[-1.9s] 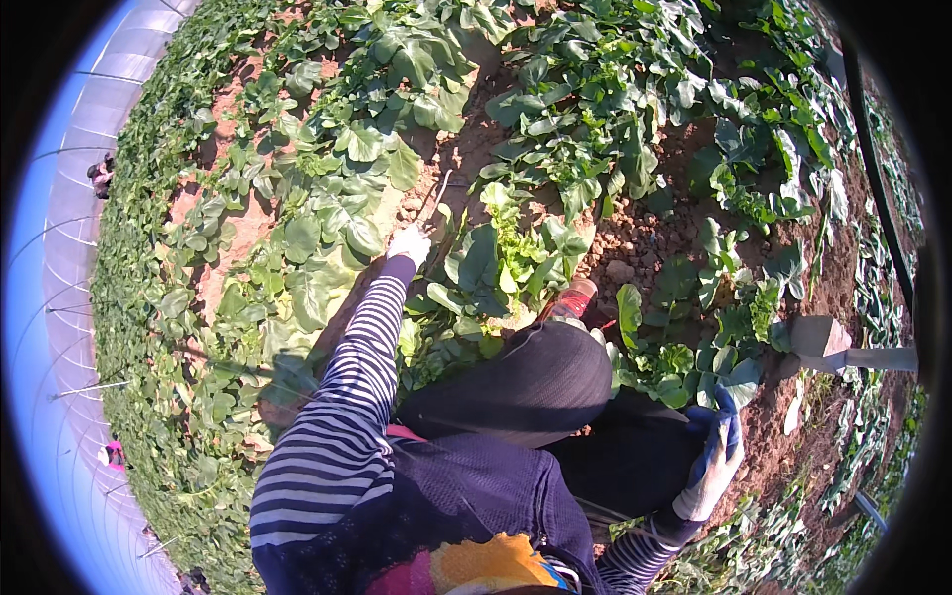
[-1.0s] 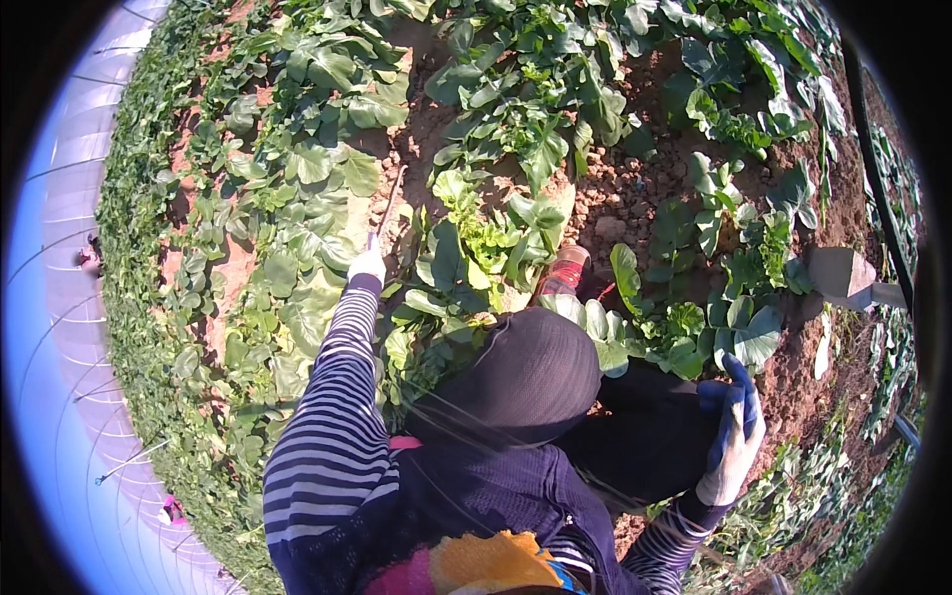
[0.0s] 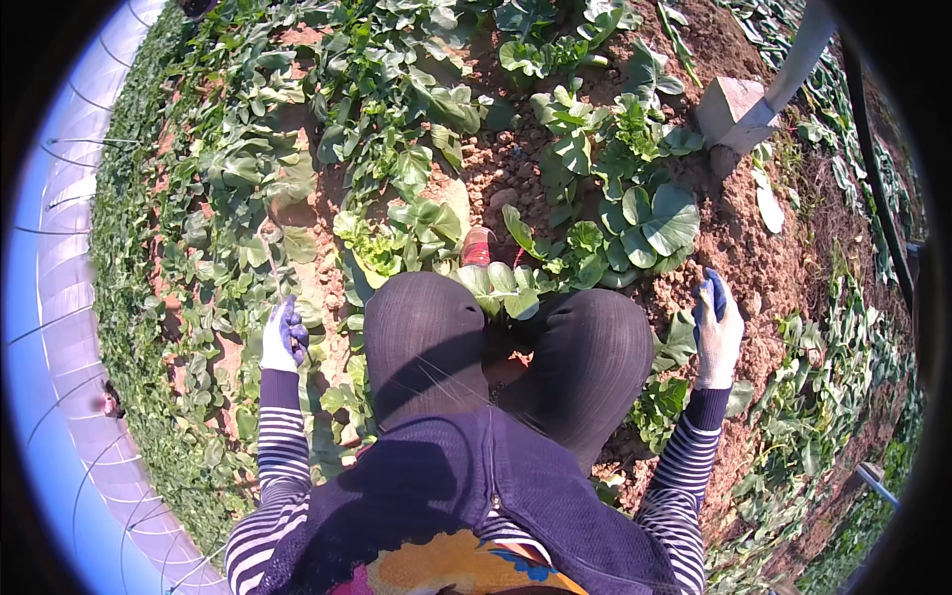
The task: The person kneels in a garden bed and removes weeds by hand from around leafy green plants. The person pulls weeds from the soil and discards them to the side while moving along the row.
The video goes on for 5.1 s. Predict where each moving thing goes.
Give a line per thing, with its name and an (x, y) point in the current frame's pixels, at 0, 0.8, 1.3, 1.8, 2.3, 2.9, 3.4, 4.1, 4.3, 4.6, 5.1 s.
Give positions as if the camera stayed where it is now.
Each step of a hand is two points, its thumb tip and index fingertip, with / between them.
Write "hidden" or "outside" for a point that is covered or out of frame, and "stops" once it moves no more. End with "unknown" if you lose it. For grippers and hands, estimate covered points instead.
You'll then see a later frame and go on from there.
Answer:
small metal hand hoe: (275, 272) (393, 96) (415, 27) outside (437, 17) (470, 25) outside outside outside outside outside
left hand: (286, 302)/(292, 295) (394, 143)/(420, 130) (423, 92)/(452, 83) (452, 49)/(468, 47) (475, 93)/(506, 104) (472, 97)/(503, 107) outside/(536, 10) outside outside outside (533, 15)/(531, 13)
right hand: (705, 289)/(708, 273) (728, 308)/(739, 303) (725, 314)/(732, 319) (720, 314)/(724, 321) (721, 316)/(723, 325) (716, 319)/(717, 330) (709, 302)/(711, 316) (719, 299)/(719, 307) (717, 290)/(721, 300) (721, 281)/(725, 283) (663, 145)/(672, 159)

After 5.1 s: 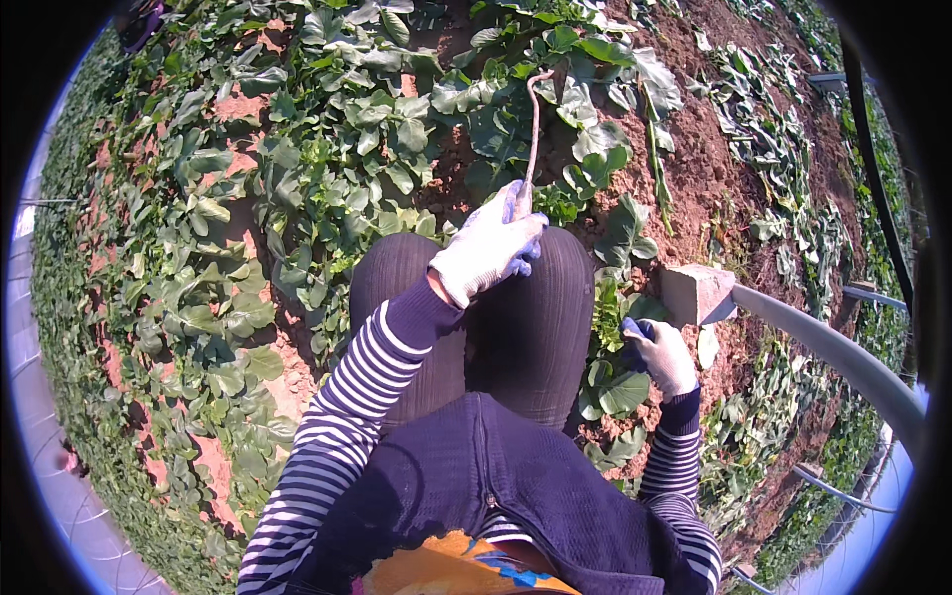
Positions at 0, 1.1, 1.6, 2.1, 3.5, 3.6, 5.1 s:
small metal hand hoe: (533, 153) (634, 155) (638, 180) stops
large leaf with long stalk: (654, 149) (654, 149) (651, 131) (676, 121) hidden hidden hidden
left hand: (544, 223)/(533, 188) (494, 222)/(500, 190) (491, 222)/(496, 198) (285, 192)/(294, 173) (327, 253)/(330, 242) (328, 249)/(328, 241) (374, 237)/(373, 240)
right hand: (628, 332)/(633, 336) (633, 200)/(644, 201) (654, 179)/(666, 181) (697, 160)/(692, 165) (506, 199)/(509, 177) (506, 200)/(509, 178) (512, 210)/(513, 190)

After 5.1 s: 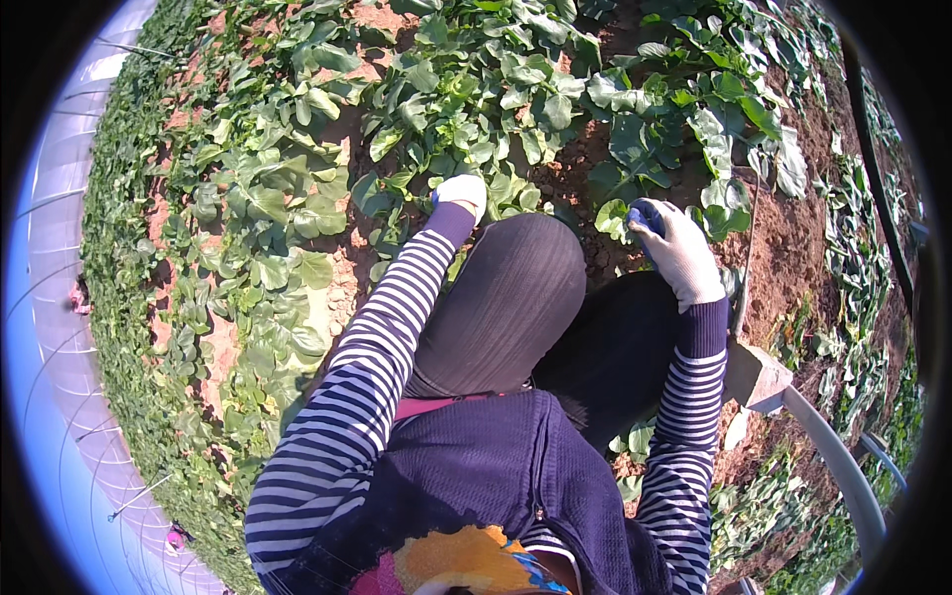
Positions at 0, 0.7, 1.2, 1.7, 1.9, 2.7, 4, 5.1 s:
pale green weed sprig: hidden hidden (417, 196) (662, 139) (634, 150) (628, 148) (820, 228) hidden
left hand: (476, 192)/(473, 194) (465, 197)/(463, 194) (392, 196)/(392, 183) (534, 164)/(533, 149) (509, 175)/(505, 170) (490, 171)/(495, 163) (450, 158)/(446, 145) (435, 142)/(425, 131)
right hand: (635, 224)/(641, 206) (633, 223)/(640, 206) (622, 214)/(633, 182) (658, 183)/(659, 155) (645, 180)/(649, 156) (631, 180)/(638, 155) (834, 254)/(829, 233) (649, 173)/(643, 160)

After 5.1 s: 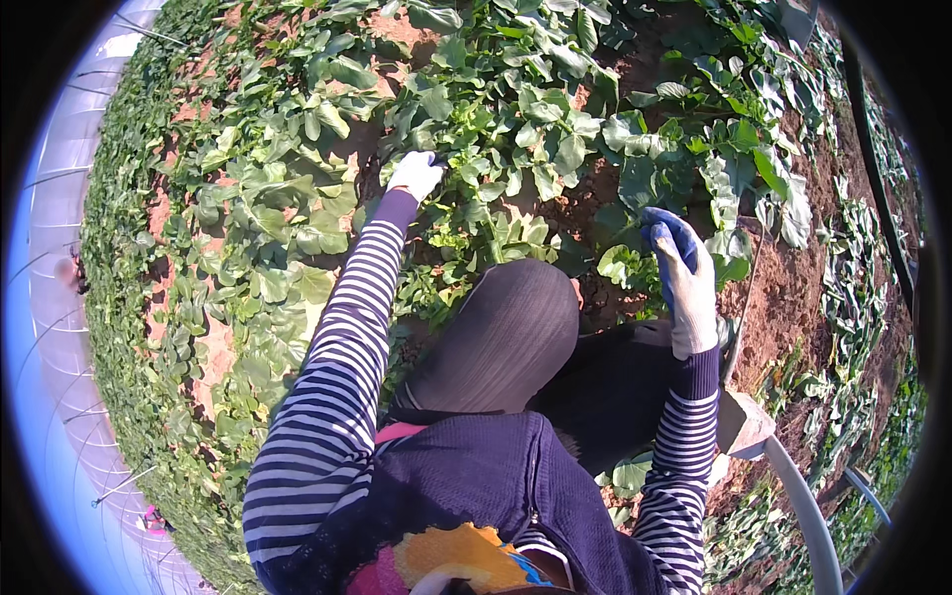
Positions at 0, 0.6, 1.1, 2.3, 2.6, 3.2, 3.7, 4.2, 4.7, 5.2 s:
leafy green weed sprig: hidden hidden hidden (353, 109) (642, 277) (679, 228) (680, 227) (683, 227) (684, 228) (649, 221)
left hand: (439, 167)/(430, 155) (445, 164)/(449, 161) (460, 169)/(464, 167) (360, 133)/(361, 118) (606, 278)/(609, 246) (429, 190)/(427, 165) (408, 171)/(430, 140) (426, 175)/(449, 151) (438, 145)/(461, 130) (619, 173)/(637, 142)
right hand: (656, 231)/(651, 214) (658, 232)/(651, 215) (671, 237)/(665, 224) (641, 232)/(652, 196) (588, 252)/(601, 194) (666, 221)/(661, 206) (659, 223)/(656, 214) (653, 226)/(654, 222) (651, 224)/(648, 217) (615, 243)/(612, 226)

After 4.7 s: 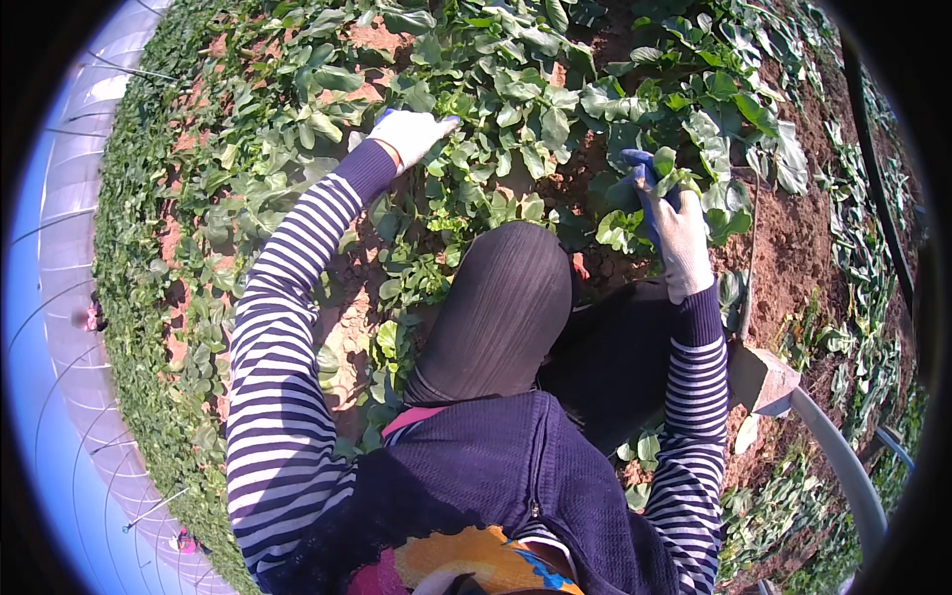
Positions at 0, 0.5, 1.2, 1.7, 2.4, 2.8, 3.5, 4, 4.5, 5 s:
leafy green weed sprig: (669, 177) (634, 175) hidden hidden hidden hidden hidden hidden hidden hidden
left hand: (428, 137)/(448, 120) (588, 126)/(603, 98) (575, 241)/(588, 208) (702, 315)/(725, 268) (721, 315)/(730, 281) (725, 304)/(734, 272) (565, 210)/(571, 178) (491, 236)/(492, 223) (474, 242)/(476, 232) (431, 190)/(445, 173)
right hand: (635, 177)/(633, 173) (603, 201)/(600, 186) (602, 172)/(599, 169) (469, 189)/(480, 184) (505, 185)/(500, 180) (490, 198)/(488, 189) (571, 153)/(562, 154) (625, 198)/(634, 192) (609, 189)/(618, 185) (608, 224)/(613, 196)

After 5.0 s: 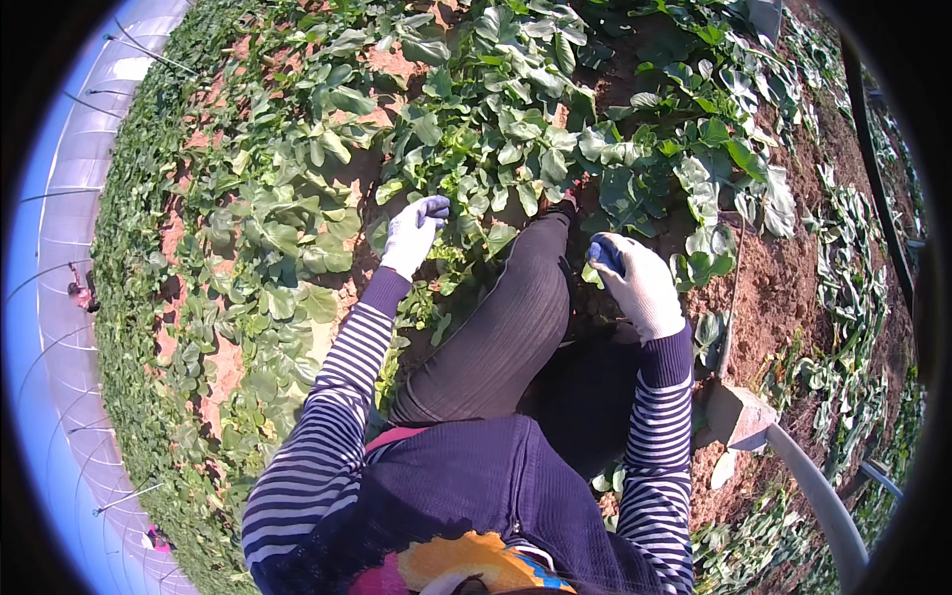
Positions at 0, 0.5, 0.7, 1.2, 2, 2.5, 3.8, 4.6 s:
small bunch of green weeds: hidden hidden hidden hidden (580, 238) (624, 242) (624, 243) (610, 255)
left hand: (433, 218)/(448, 203) (450, 169)/(443, 168) (448, 175)/(440, 171) (444, 181)/(441, 173) (541, 262)/(575, 229) (454, 173)/(451, 167) (470, 156)/(471, 148) (560, 267)/(574, 233)
right hand: (596, 264)/(602, 237) (597, 274)/(603, 239) (593, 273)/(598, 238) (592, 271)/(598, 237) (567, 248)/(579, 188) (621, 239)/(619, 205) (623, 244)/(620, 206) (593, 262)/(586, 218)

